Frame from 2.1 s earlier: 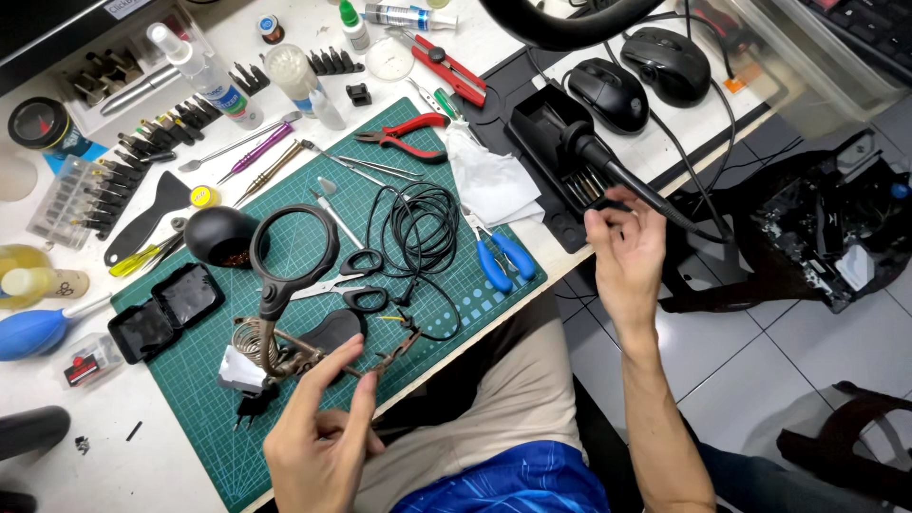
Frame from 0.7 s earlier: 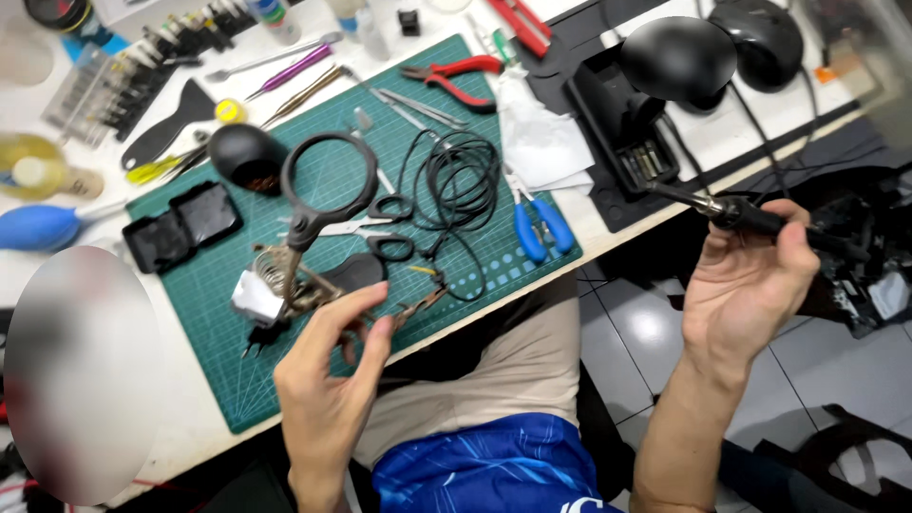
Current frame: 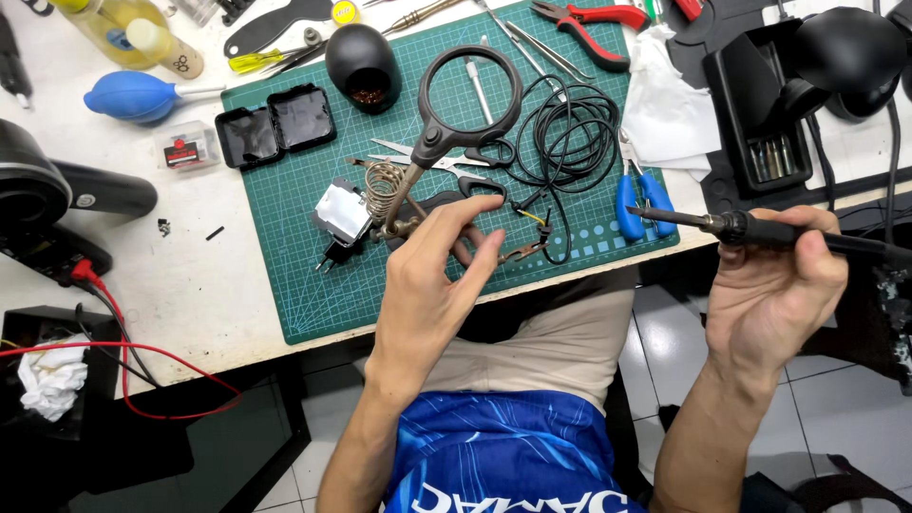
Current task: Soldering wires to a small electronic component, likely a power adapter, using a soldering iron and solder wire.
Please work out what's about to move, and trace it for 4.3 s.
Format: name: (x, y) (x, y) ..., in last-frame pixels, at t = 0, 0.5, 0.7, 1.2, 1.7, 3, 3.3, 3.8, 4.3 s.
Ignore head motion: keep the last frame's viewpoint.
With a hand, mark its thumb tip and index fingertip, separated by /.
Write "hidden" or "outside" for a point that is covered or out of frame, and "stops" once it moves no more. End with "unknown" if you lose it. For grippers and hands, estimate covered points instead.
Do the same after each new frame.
black soldering iron: (777, 234) (749, 232) (793, 235) (776, 193) outside (890, 134) outside (901, 148) (886, 155)
left hand: (497, 239)/(499, 206) (430, 283)/(431, 263) (365, 291)/(364, 266) outside outside outside outside outside outside
right hand: (809, 234)/(783, 221) (773, 243)/(763, 219) (812, 245)/(818, 223) (801, 215)/(811, 200) outside (854, 116)/outside outside (865, 148)/outside (821, 283)/(901, 250)

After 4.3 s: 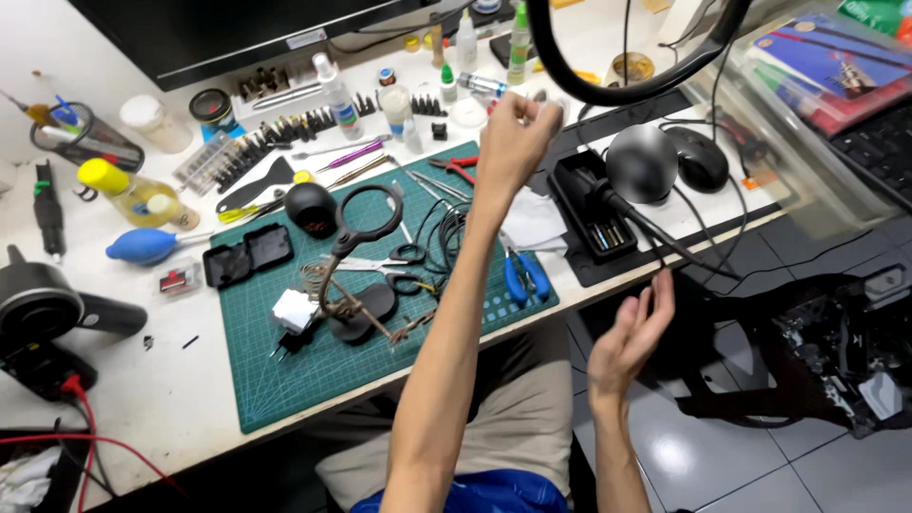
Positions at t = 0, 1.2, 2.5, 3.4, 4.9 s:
black soldering iron: (636, 217) (636, 217) (634, 222) (557, 285) (537, 283)
white solder wire spool: (536, 103) (352, 385) (352, 330) (362, 307) (373, 303)
left hand: (553, 115)/(532, 129) (387, 384)/(373, 358) (391, 322)/(387, 315) (396, 297)/(390, 287) (405, 293)/(399, 282)
right hand: (612, 304)/(659, 276) (419, 343)/(426, 355) (608, 232)/(654, 209) (551, 285)/(571, 278) (535, 278)/(553, 276)

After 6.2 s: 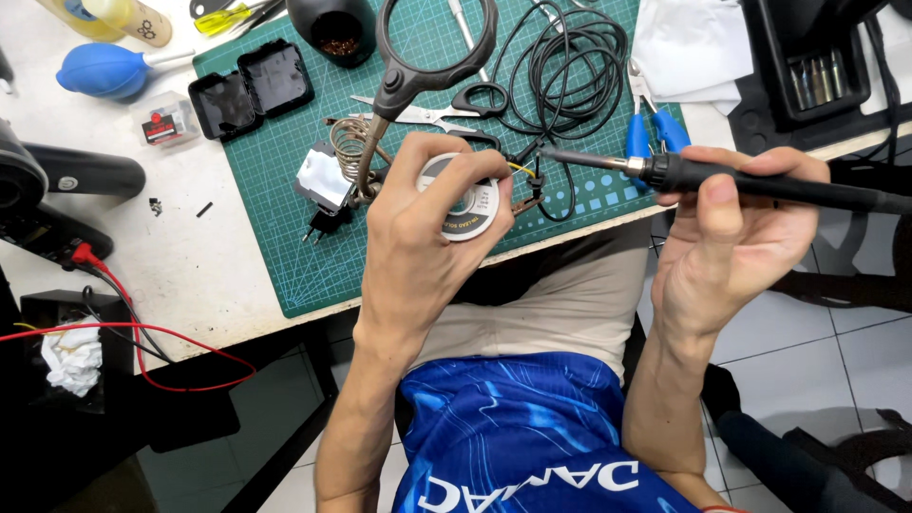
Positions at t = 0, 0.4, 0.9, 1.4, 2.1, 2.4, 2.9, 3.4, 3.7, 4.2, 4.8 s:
black soldering iron: (720, 180) (711, 181) (710, 181) (705, 183) (704, 183) (704, 183) (732, 159) (674, 85) (653, 64) (645, 73) (645, 76)
white solder wire spool: (457, 197) (462, 193) (462, 190) (462, 192) (458, 191) (459, 191) (426, 206) (429, 204) (429, 206) (434, 201) (436, 200)
left hand: (507, 181)/(503, 168) (511, 179)/(506, 171) (509, 174)/(504, 166) (509, 173)/(505, 168) (508, 175)/(503, 167) (505, 172)/(501, 167) (474, 177)/(469, 175) (473, 188)/(464, 178) (471, 189)/(464, 182) (476, 184)/(469, 177) (477, 183)/(472, 179)
right hand: (718, 177)/(752, 168) (712, 182)/(754, 170) (710, 185)/(756, 171) (709, 188)/(751, 172) (709, 187)/(754, 174) (705, 186)/(751, 172) (749, 159)/(786, 145) (687, 69)/(707, 54) (665, 49)/(676, 39) (659, 57)/(671, 44) (656, 61)/(671, 47)

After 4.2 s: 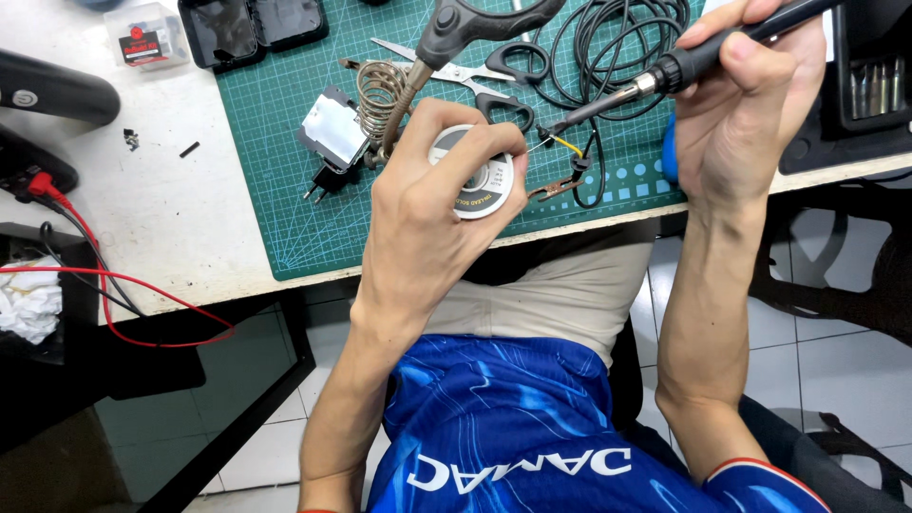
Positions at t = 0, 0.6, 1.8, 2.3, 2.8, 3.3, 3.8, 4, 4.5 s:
black soldering iron: (715, 53) (715, 56) (714, 56) (717, 59) (717, 54) (724, 51) (729, 24) (725, 27) (722, 32)
right hand: (738, 35)/(752, 22) (734, 40)/(751, 26) (732, 40)/(751, 26) (738, 43)/(754, 30) (730, 39)/(755, 19) (737, 40)/(763, 18) (746, 12)/outside (742, 11)/outside (738, 25)/outside

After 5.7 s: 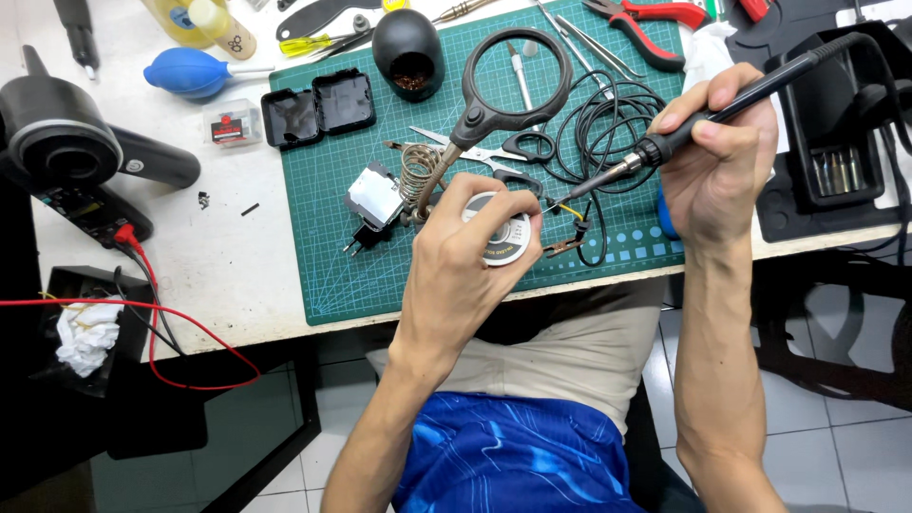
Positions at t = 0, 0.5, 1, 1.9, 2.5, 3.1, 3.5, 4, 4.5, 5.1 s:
black soldering iron: (690, 130) (688, 131) (692, 130) (691, 130) (697, 127) (704, 126) (709, 121) (706, 110) (701, 116) (697, 120)
right hand: (697, 125)/(716, 104) (696, 128)/(717, 107) (696, 127)/(718, 108) (700, 129)/(723, 107) (705, 127)/(728, 104) (704, 130)/(730, 106) (717, 123)/(741, 99) (713, 98)/(731, 82) (705, 96)/(723, 89) (698, 100)/(715, 91)

